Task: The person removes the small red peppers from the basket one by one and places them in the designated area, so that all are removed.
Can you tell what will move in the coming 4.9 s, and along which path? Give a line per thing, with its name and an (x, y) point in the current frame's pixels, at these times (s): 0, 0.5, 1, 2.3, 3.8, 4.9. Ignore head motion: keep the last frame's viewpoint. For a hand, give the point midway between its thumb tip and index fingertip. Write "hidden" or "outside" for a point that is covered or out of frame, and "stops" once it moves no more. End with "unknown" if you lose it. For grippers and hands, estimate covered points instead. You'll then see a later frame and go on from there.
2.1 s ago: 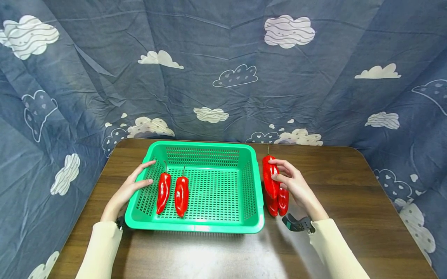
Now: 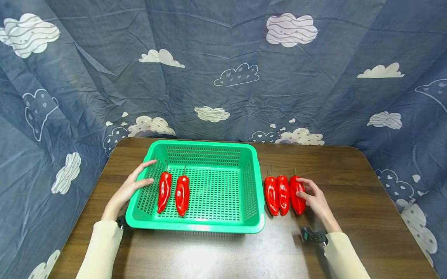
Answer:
right hand: (303, 185) (303, 185) (304, 184) (288, 167) (234, 161) (206, 173)

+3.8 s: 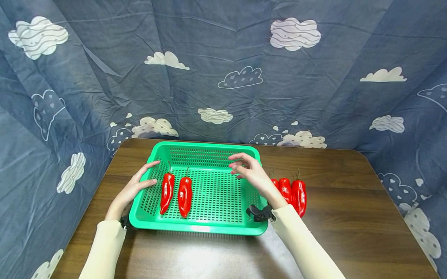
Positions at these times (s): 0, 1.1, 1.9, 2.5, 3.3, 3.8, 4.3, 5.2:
small red pepper: (185, 197) (185, 197) (185, 197) (185, 197) (189, 196) (191, 188) (195, 181) (216, 175)
right hand: (237, 162) (209, 174) (196, 183) (191, 188) (191, 189) (194, 182) (199, 176) (219, 169)

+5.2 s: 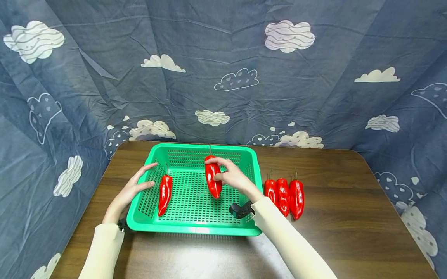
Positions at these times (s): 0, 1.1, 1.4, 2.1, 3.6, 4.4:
small red pepper: (213, 177) (241, 172) (247, 172) (265, 172) (300, 188) (310, 195)
right hand: (216, 170) (245, 164) (251, 164) (269, 164) (305, 177) (314, 184)

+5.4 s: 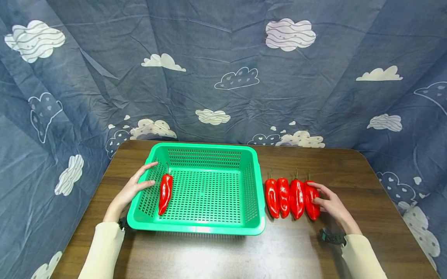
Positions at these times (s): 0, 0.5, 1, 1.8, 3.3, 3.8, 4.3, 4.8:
right hand: (315, 191) (320, 186) (320, 180) (294, 172) (230, 165) (213, 169) (203, 170) (192, 176)

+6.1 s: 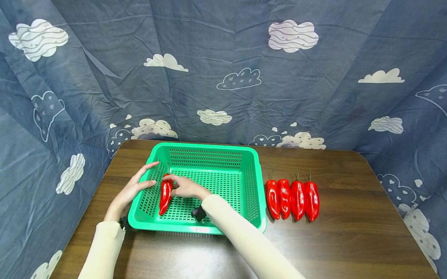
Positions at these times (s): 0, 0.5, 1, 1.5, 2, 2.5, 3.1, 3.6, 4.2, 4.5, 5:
small red pepper: (166, 195) (165, 195) (168, 198) (174, 191) (177, 186) (180, 181) (186, 177) (196, 171) (208, 169) (213, 168) (223, 168)
right hand: (174, 187) (175, 187) (174, 190) (179, 184) (181, 179) (184, 174) (188, 169) (198, 164) (211, 160) (217, 159) (227, 158)

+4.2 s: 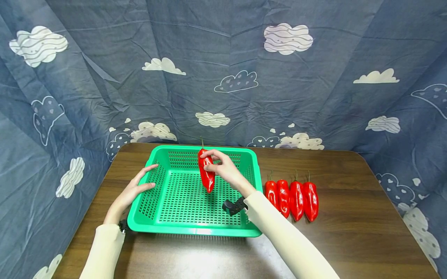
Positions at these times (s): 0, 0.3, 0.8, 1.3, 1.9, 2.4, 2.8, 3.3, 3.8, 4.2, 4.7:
small red pepper: (207, 170) (212, 169) (222, 170) (231, 169) (247, 172) (258, 174) (267, 176) (279, 177) (291, 180) (300, 183) (312, 186)
right hand: (210, 162) (215, 161) (225, 160) (236, 160) (251, 162) (263, 163) (272, 165) (284, 166) (295, 169) (304, 172) (316, 175)

